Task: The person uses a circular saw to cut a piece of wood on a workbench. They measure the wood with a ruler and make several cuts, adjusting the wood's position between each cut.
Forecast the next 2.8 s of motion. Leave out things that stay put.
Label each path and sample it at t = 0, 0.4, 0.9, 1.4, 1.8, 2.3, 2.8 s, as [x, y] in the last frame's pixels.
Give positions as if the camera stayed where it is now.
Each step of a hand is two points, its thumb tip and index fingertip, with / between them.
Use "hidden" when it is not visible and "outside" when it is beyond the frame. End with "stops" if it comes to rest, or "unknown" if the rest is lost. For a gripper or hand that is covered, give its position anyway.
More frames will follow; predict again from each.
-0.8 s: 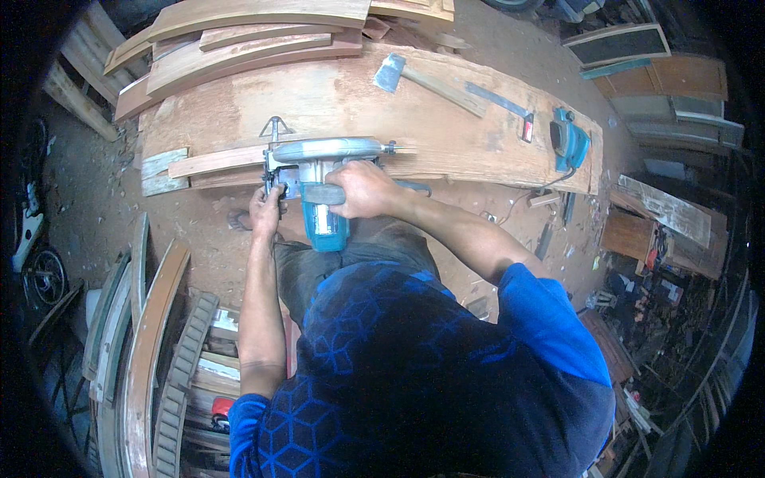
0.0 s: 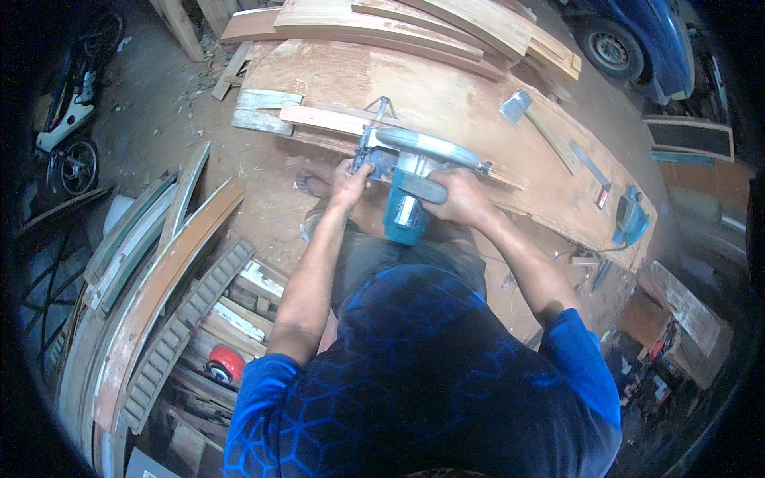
teal circular saw: [414, 177] [393, 171] [370, 166] [342, 157] [323, 152] [301, 149] [279, 141]
left hand: [371, 165]/[367, 166] [353, 161]/[349, 164] [334, 156]/[331, 157] [314, 150]/[311, 151] [294, 146]/[293, 148] [274, 143]/[274, 145] [258, 137]/[260, 141]
right hand: [427, 200]/[431, 188] [405, 199]/[410, 188] [378, 190]/[382, 174] [345, 177]/[353, 164] [321, 174]/[328, 158] [298, 173]/[306, 156] [270, 164]/[281, 148]

